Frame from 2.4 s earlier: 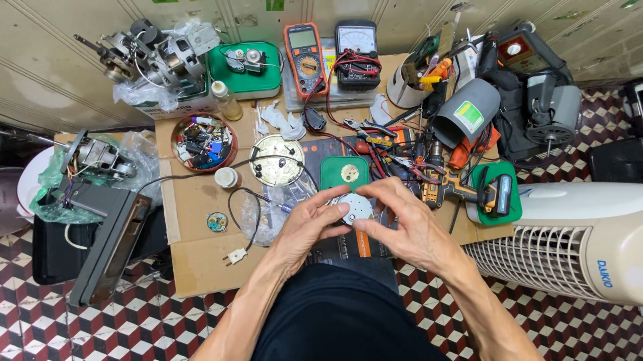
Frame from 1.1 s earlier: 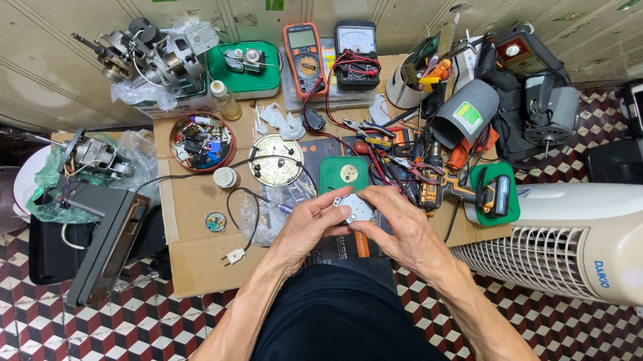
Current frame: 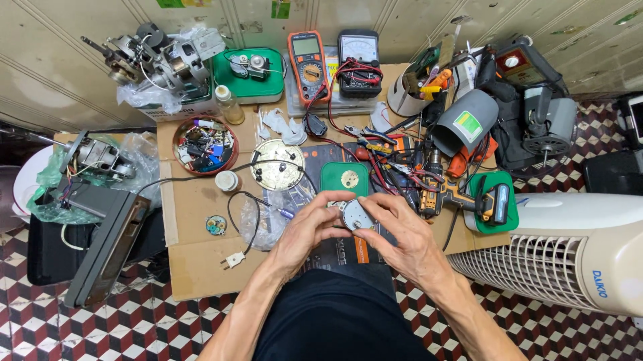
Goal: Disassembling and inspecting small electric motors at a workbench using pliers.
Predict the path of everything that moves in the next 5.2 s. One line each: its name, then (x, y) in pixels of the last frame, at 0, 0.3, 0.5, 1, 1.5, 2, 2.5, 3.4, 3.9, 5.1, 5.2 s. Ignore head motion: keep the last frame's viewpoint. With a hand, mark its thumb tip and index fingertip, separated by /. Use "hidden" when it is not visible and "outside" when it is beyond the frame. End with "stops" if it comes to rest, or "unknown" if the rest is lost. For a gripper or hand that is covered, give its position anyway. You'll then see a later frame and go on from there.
left hand: (332, 209)/(352, 198) (335, 209)/(355, 196) (334, 209)/(354, 196) (334, 205)/(355, 199) (335, 206)/(356, 201) (346, 219)/(354, 202) (346, 220)/(349, 192) (357, 225)/(358, 207) (361, 229)/(359, 212) (342, 205)/(357, 212) (336, 207)/(355, 208)
right hand: (359, 236)/(362, 200) (359, 235)/(364, 203) (358, 235)/(364, 202) (356, 237)/(358, 204) (357, 239)/(357, 205) (358, 241)/(363, 197) (370, 223)/(367, 211) (373, 226)/(372, 210) (376, 230)/(376, 208) (362, 217)/(359, 216) (367, 214)/(362, 213)

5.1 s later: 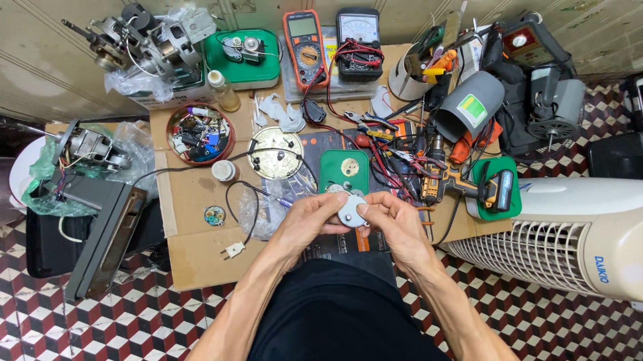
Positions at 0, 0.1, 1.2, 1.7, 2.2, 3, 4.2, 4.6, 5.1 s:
round grey motor gearbox housing: (353, 211) (355, 207) (359, 210) (353, 200) (348, 202) (351, 199) (356, 216) (359, 197) (372, 199)
left hand: (341, 197)/(355, 203) (334, 198)/(354, 199) (351, 226)/(358, 195) (350, 207)/(351, 186) (348, 205)/(352, 195) (356, 207)/(350, 184) (359, 222)/(353, 212) (362, 196)/(362, 187) (374, 202)/(371, 191)
right hand: (361, 208)/(358, 206) (366, 205)/(361, 204) (370, 221)/(367, 197) (362, 206)/(360, 198) (361, 206)/(357, 200) (365, 212)/(368, 209) (374, 232)/(374, 219) (425, 160)/(430, 144) (421, 163)/(423, 167)

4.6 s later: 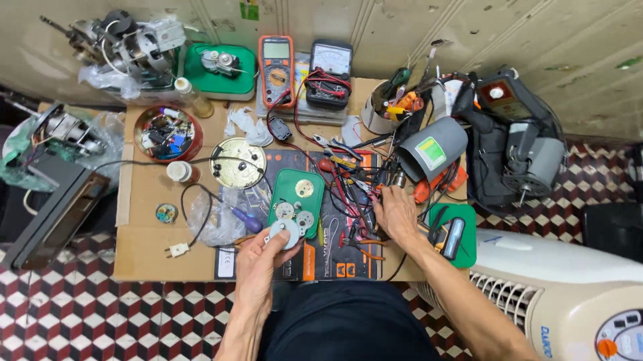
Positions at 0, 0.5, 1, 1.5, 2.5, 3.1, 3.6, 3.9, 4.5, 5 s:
round grey motor gearbox housing: (284, 234) (291, 238) (276, 244) (302, 259) (297, 265) (297, 264) (264, 263) (263, 264) (277, 261) (278, 258)
red and black long-nose pliers: (368, 191) (366, 195) (346, 263) (319, 221) (307, 225) (308, 224) (334, 239) (329, 272) (322, 281) (322, 280)
left hand: (284, 233)/(292, 224) (289, 241)/(294, 229) (284, 254)/(271, 229) (297, 264)/(307, 242) (295, 273)/(296, 244) (289, 271)/(301, 248) (270, 270)/(259, 251) (265, 268)/(257, 247) (280, 269)/(281, 245) (281, 265)/(283, 239)
right hand: (378, 204)/(384, 188) (370, 206)/(374, 211) (349, 279)/(353, 279) (315, 246)/(312, 236) (304, 259)/(307, 244) (303, 257)/(310, 246) (329, 257)/(329, 256) (337, 286)/(330, 283) (330, 292)/(333, 307) (330, 289)/(322, 298)

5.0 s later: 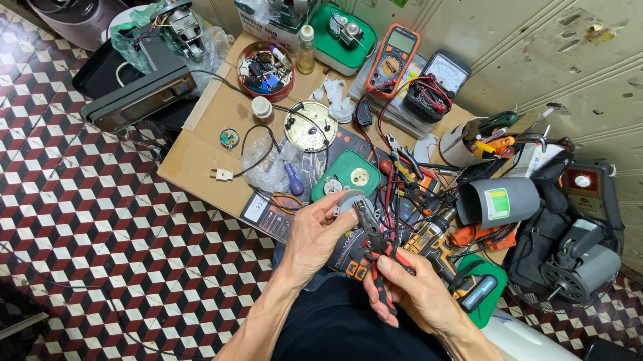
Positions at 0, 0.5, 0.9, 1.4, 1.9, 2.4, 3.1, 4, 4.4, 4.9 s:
round grey motor gearbox housing: (353, 206) (354, 213) (355, 208) (356, 205) (356, 207) (357, 211) (338, 203) (369, 219) (375, 221) (376, 216)
red and black long-nose pliers: (380, 248) (388, 254) (386, 252) (385, 252) (384, 250) (388, 254) (392, 229) hidden hidden (409, 227)
left hand: (356, 212)/(363, 193) (357, 224)/(366, 203) (356, 221)/(362, 199) (358, 218)/(363, 196) (357, 216)/(363, 197) (359, 221)/(365, 201) (336, 202)/(346, 192) (371, 227)/(370, 206) (376, 230)/(375, 209) (376, 215)/(375, 211)
right hand: (383, 259)/(368, 265) (395, 262)/(390, 283) (391, 263)/(377, 276) (390, 263)/(374, 272) (388, 259)/(374, 270) (391, 264)/(385, 280) (398, 242)/(405, 246) (385, 229)/(379, 214) (390, 236)/(386, 215) (452, 237)/(438, 220)

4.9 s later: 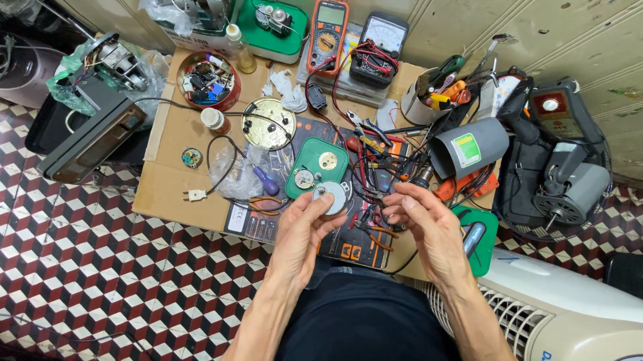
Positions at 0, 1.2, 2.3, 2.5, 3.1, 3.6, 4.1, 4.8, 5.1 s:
round grey motor gearbox housing: (330, 198) (266, 205) (249, 213) (251, 213) (266, 227) (285, 210) (294, 198) (305, 193) (301, 191)
red and black long-nose pliers: (377, 199) (377, 199) (377, 199) (377, 199) (377, 199) (377, 199) (376, 201) (375, 205) (364, 212)
left hand: (327, 197)/(329, 193) (268, 211)/(262, 197) (250, 216)/(246, 207) (254, 216)/(249, 206) (269, 230)/(263, 219) (288, 213)/(286, 204) (297, 205)/(289, 188) (306, 195)/(304, 180) (305, 197)/(298, 180)
right hand: (409, 199)/(396, 186) (373, 207)/(373, 209) (325, 179)/(326, 172) (329, 190)/(329, 186) (319, 198)/(319, 192) (399, 205)/(399, 199) (380, 203)/(380, 193) (372, 211)/(359, 216) (362, 226)/(350, 235)

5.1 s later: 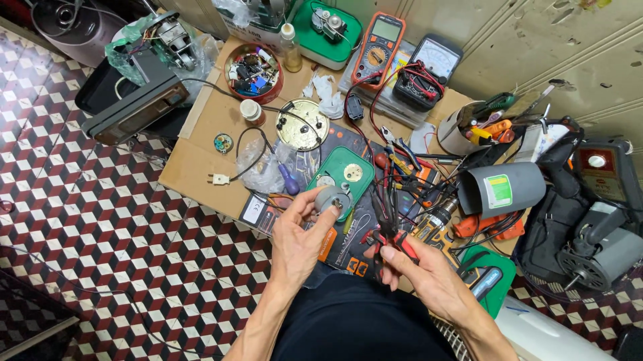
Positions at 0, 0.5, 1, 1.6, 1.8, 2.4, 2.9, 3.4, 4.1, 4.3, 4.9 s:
round grey motor gearbox housing: (333, 203) (324, 200) (325, 200) (324, 196) (324, 198) (328, 198) (331, 196) (337, 189) (337, 190) (342, 191) (337, 187)
red and black long-nose pliers: (391, 237) (392, 237) (383, 243) (370, 242) (362, 247) (369, 247) (371, 245) (364, 232) (391, 228) (398, 229) (378, 248)
left hand: (335, 210)/(331, 191) (321, 201)/(327, 195) (324, 202)/(322, 189) (323, 200)/(318, 186) (325, 201)/(321, 187) (327, 204)/(324, 187) (331, 202)/(325, 186) (339, 193)/(328, 184) (330, 192)/(339, 178) (331, 192)/(343, 181) (337, 190)/(330, 174)
right hand: (387, 250)/(371, 256) (388, 250)/(371, 258) (379, 254)/(365, 266) (370, 251)/(349, 250) (365, 257)/(344, 260) (374, 255)/(350, 267) (375, 252)/(359, 270) (365, 237)/(351, 254) (384, 240)/(378, 239) (389, 242)/(387, 228) (379, 260)/(361, 273)

